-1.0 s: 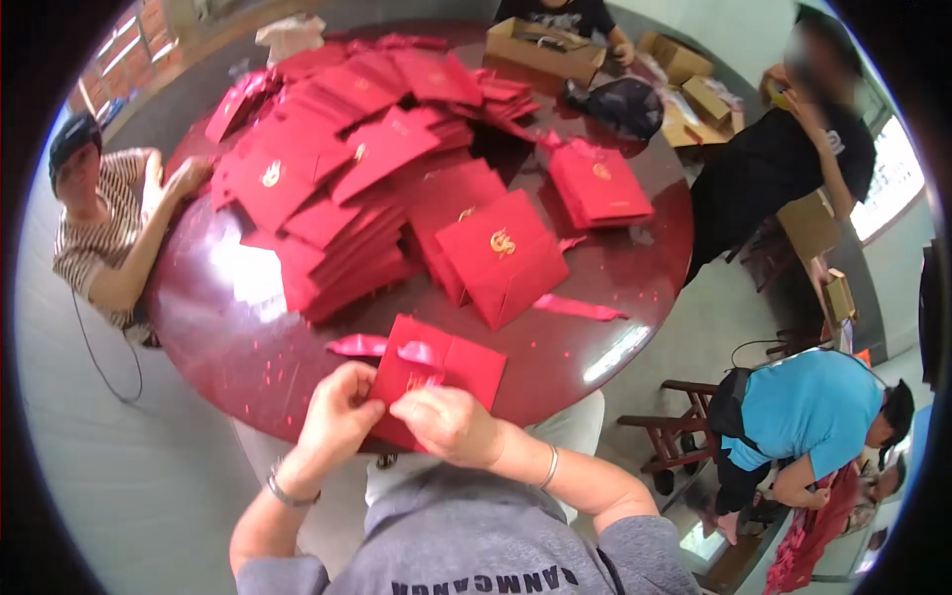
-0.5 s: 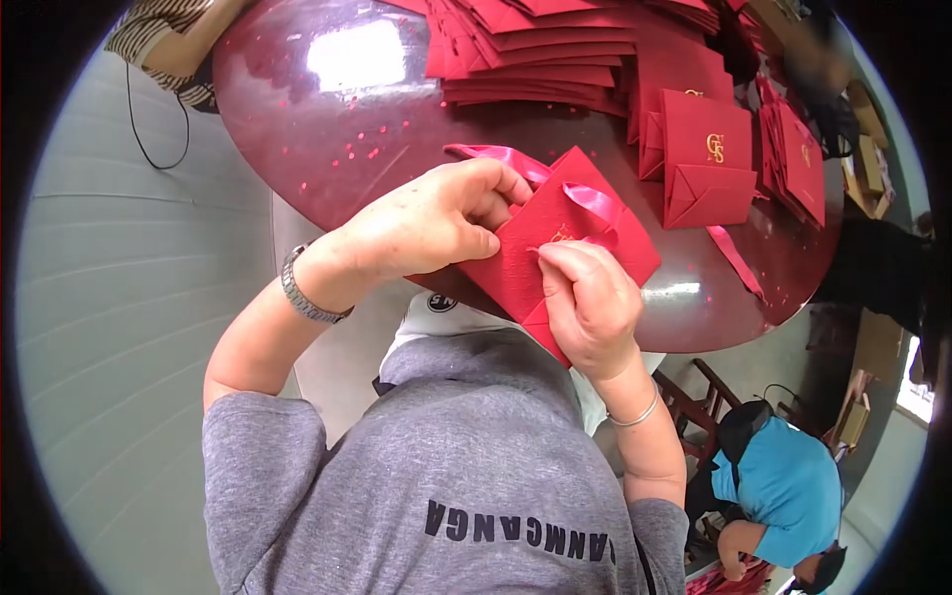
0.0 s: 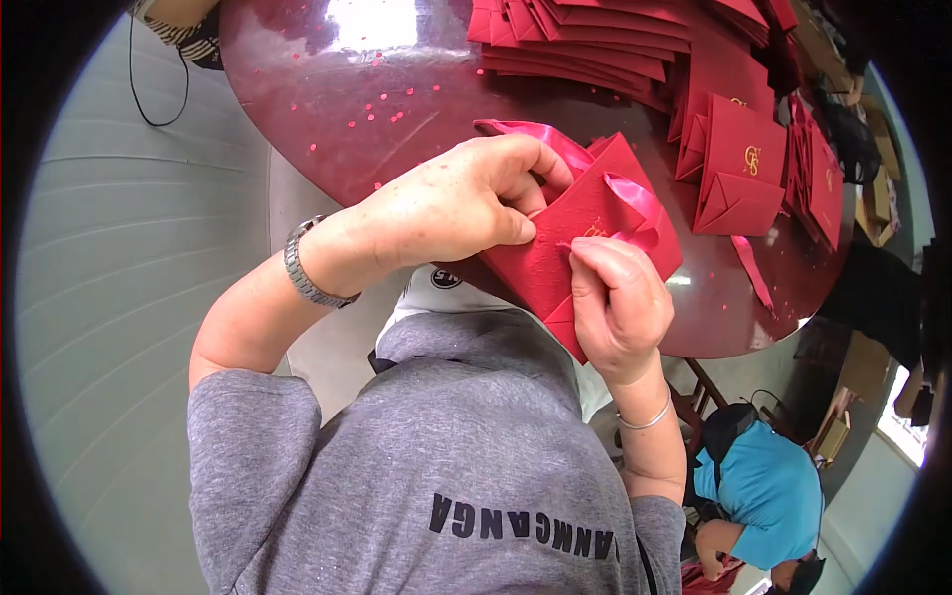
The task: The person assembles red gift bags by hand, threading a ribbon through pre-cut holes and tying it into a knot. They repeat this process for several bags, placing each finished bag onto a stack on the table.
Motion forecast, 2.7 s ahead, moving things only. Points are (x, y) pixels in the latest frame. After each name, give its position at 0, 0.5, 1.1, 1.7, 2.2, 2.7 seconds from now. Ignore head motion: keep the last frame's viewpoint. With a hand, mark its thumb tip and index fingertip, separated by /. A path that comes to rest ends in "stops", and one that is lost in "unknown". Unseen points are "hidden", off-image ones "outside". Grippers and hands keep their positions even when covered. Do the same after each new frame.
red paper gift bag: (583, 245) (583, 261) (614, 246) (626, 253) (612, 247) (621, 258)
left hand: (529, 234)/(559, 192) (523, 228)/(551, 180) (526, 210)/(549, 174) (534, 214)/(545, 200) (511, 189)/(530, 180) (513, 230)/(536, 218)
right hand: (570, 256)/(577, 248) (557, 250)/(560, 244) (547, 256)/(547, 250) (536, 248)/(549, 238) (543, 241)/(556, 231) (556, 264)/(570, 261)

